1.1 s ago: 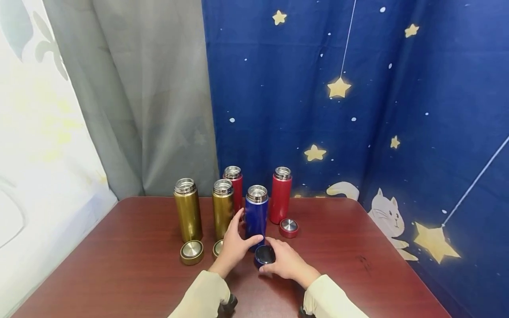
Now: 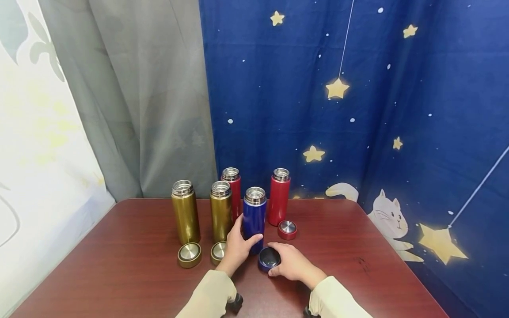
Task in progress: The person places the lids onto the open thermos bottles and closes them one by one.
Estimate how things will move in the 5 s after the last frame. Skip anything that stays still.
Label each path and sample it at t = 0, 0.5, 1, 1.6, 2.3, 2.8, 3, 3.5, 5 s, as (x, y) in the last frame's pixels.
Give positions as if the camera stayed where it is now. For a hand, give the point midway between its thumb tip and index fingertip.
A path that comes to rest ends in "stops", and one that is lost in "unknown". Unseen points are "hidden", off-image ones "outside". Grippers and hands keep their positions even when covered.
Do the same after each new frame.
blue thermos bottle: (254, 222) (254, 224) (255, 226) (255, 227) (258, 230) (260, 232) stops
blue lid with black top: (269, 259) (276, 249) (281, 237) (282, 225) (283, 217) (282, 211) (279, 208) (277, 202) (264, 202)
left hand: (248, 224) (249, 226) (250, 228) (250, 229) (253, 231) (255, 233) stops
right hand: (263, 260) (269, 249) (272, 235) (274, 223) (278, 215) (278, 209) (276, 206) (272, 201) (259, 203)

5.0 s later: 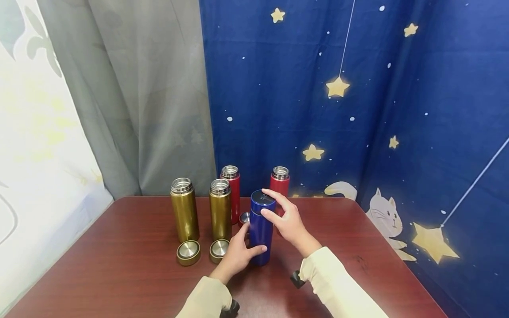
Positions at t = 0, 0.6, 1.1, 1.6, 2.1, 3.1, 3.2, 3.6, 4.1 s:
left hand: (256, 234) (258, 221) stops

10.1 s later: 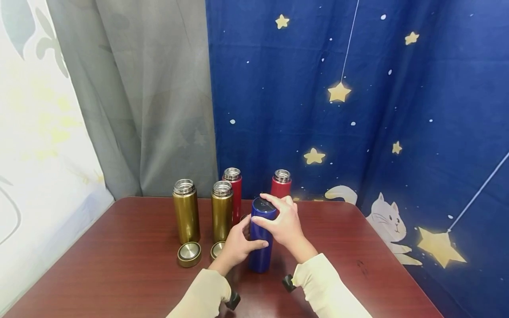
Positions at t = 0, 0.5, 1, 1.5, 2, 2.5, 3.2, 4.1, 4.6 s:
blue thermos bottle: (262, 237) (261, 237) (260, 237) (262, 236) (269, 240) (279, 243) (292, 245) (317, 245) (325, 244)
blue lid with black top: (264, 208) (263, 207) (264, 207) (265, 206) (272, 208) (283, 211) (299, 213) (325, 213) (333, 212)
left hand: (258, 227) (260, 226) (259, 225) (255, 223) (240, 217) (223, 212) (212, 212) (214, 213) (216, 213)
right hand: (252, 207) (252, 205) (252, 204) (254, 204) (261, 204) (272, 208) (287, 210) (313, 211) (322, 210)

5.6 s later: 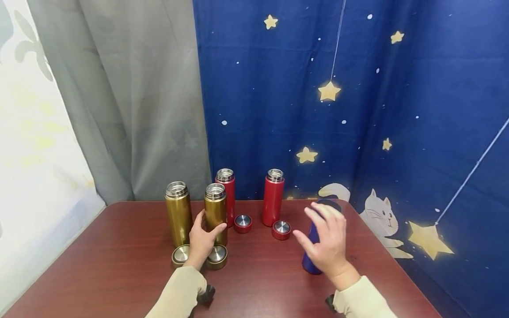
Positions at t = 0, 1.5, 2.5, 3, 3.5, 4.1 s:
gold lid with steel top: (217, 256) (216, 259) (216, 262) (217, 265) (222, 267) (235, 263)
right hand: (297, 220) (214, 258) (208, 267) (210, 266) (218, 268) (230, 264)

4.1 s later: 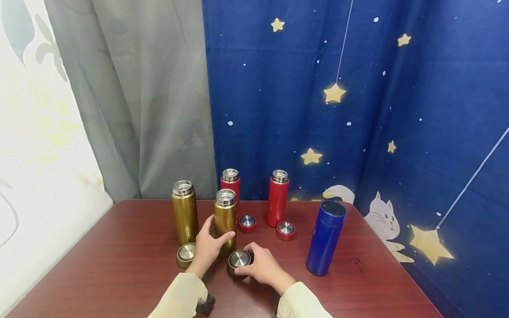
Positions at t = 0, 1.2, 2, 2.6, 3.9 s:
gold lid with steel top: (239, 261) (255, 234) (255, 213) (250, 201) (233, 187)
right hand: (234, 263) (251, 229) (251, 211) (246, 201) (227, 184)

